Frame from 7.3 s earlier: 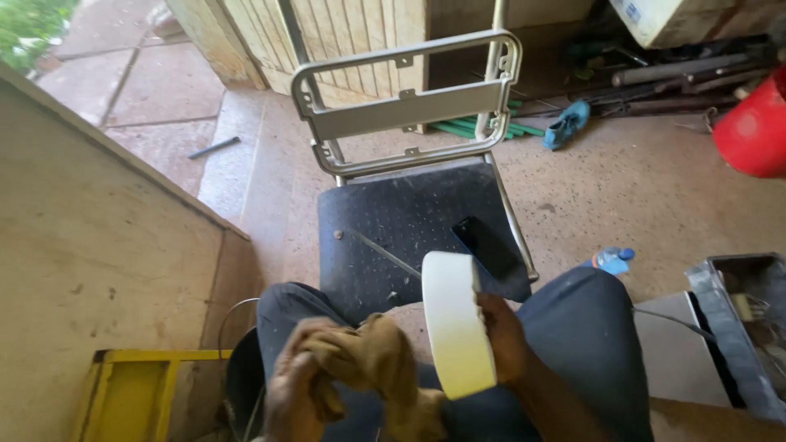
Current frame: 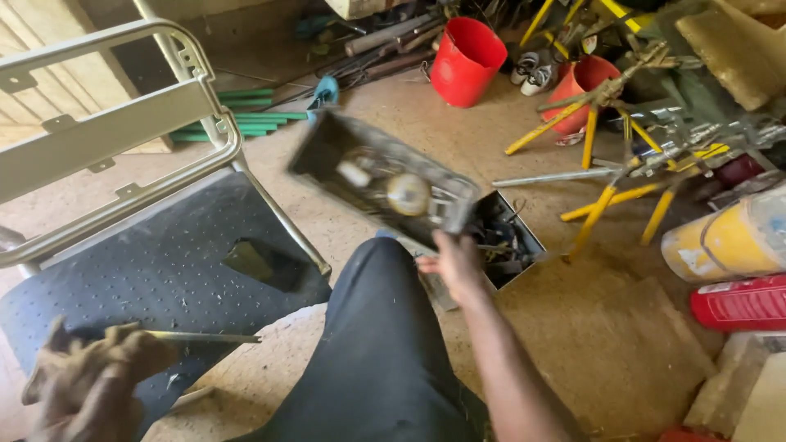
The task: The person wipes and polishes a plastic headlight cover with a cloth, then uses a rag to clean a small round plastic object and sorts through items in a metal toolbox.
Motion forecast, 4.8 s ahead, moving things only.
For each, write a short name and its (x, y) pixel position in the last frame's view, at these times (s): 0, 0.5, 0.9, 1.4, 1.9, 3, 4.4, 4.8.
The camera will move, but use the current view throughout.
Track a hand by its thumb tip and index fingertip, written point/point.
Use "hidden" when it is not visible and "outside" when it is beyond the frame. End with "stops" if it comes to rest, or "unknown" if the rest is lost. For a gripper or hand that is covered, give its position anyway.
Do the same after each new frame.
brown cleaning rag: (104, 356) (153, 358) (166, 363) (158, 373) (104, 410) (171, 383) (122, 424) (107, 407)
black plastic parts tray: (383, 182) (156, 282) (139, 291) stops
round yellow plastic badge: (407, 194) (204, 266) (181, 280) (179, 289) (179, 289) (177, 283) hidden hidden
small grey U-shaped bracket: (440, 205) (245, 254) (219, 268) stops
left hand: (149, 347)/(149, 338) (163, 357)/(136, 345) (173, 356)/(151, 353) (157, 354)/(161, 356) (74, 396)/(89, 404) (156, 394)/(139, 397) (141, 415)/(97, 375) (82, 410)/(121, 383)
right hand: (437, 233)/(436, 233) (249, 283)/(274, 292) (208, 290)/(236, 286) (200, 269)/(196, 248) (193, 280)/(161, 285) (169, 302)/(186, 274) (116, 375)/(85, 386) outside/(101, 406)

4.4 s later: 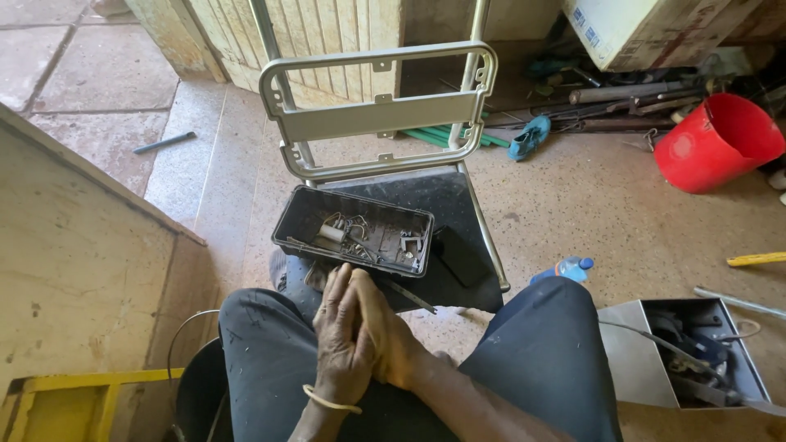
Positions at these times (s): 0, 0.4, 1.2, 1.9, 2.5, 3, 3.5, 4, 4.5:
brown cleaning rag: (356, 317) (332, 301) (325, 329) (335, 319) (349, 307) (348, 297) stops
round yellow plastic badge: hidden hidden (336, 311) (348, 299) (359, 296) (357, 286) stops
left hand: (369, 318)/(354, 274) (321, 295)/(344, 290) (306, 275)/(328, 291) (327, 296)/(339, 297) (351, 283)/(345, 284) (349, 274)/(344, 276) stops
right hand: (364, 281)/(329, 279) (331, 336)/(329, 299) (337, 312)/(342, 292) (341, 314)/(339, 279) (388, 248)/(388, 247) (410, 235)/(414, 240) (412, 243)/(404, 239) (403, 240)/(390, 230) (406, 237)/(396, 225)

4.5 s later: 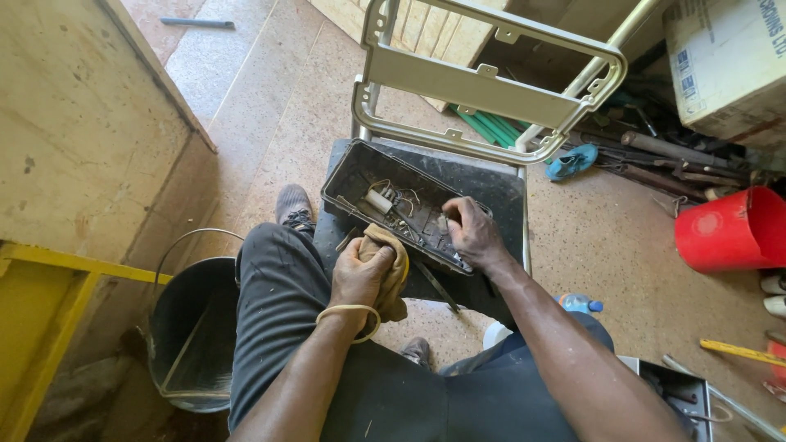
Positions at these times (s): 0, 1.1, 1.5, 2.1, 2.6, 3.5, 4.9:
brown cleaning rag: (388, 270) (391, 271) (388, 272) (384, 271) (386, 275) (392, 289) (399, 299)
round yellow plastic badge: (404, 263) (405, 263) (404, 264) (398, 264) (398, 264) (406, 269) (441, 281)
small grey U-shaped bracket: (445, 222) (439, 206) (450, 203) (469, 185) (485, 189) (477, 191) (477, 191)
left hand: (398, 247)/(387, 247) (400, 248)/(388, 247) (391, 241)/(392, 251) (380, 237)/(389, 255) (382, 239)/(391, 254) (378, 249)/(391, 272) (382, 260)/(404, 268)
right hand: (449, 224)/(444, 209) (450, 214)/(442, 208) (468, 207)/(460, 202) (473, 191)/(473, 167) (480, 199)/(479, 178) (405, 274)/(402, 266) (467, 278)/(455, 280)

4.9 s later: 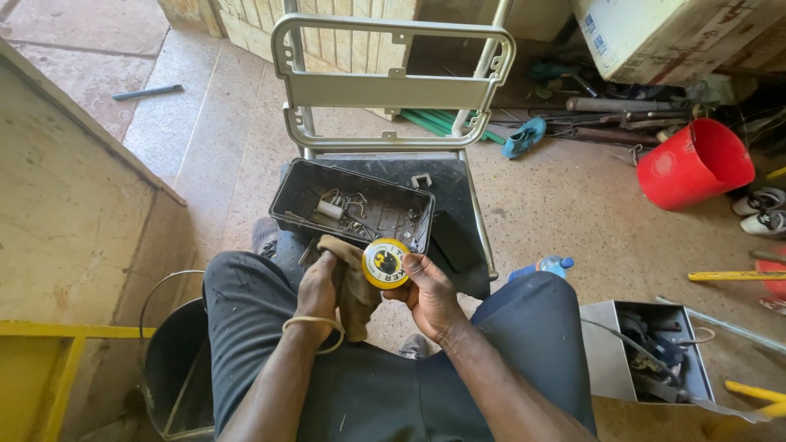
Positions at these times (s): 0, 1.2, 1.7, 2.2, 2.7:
brown cleaning rag: (352, 289) (338, 290) (338, 297) (342, 302) (348, 290)
round yellow plastic badge: (386, 263) (489, 229) (463, 198) (450, 192) (450, 192)
left hand: (329, 256)/(353, 259) (323, 251)/(330, 275) (323, 266)/(333, 275) (328, 270)/(338, 279) (329, 264)/(337, 281)
right hand: (409, 254)/(403, 260) (490, 218)/(500, 216) (467, 191)/(473, 189) (472, 164)/(469, 162) (414, 238)/(415, 254)

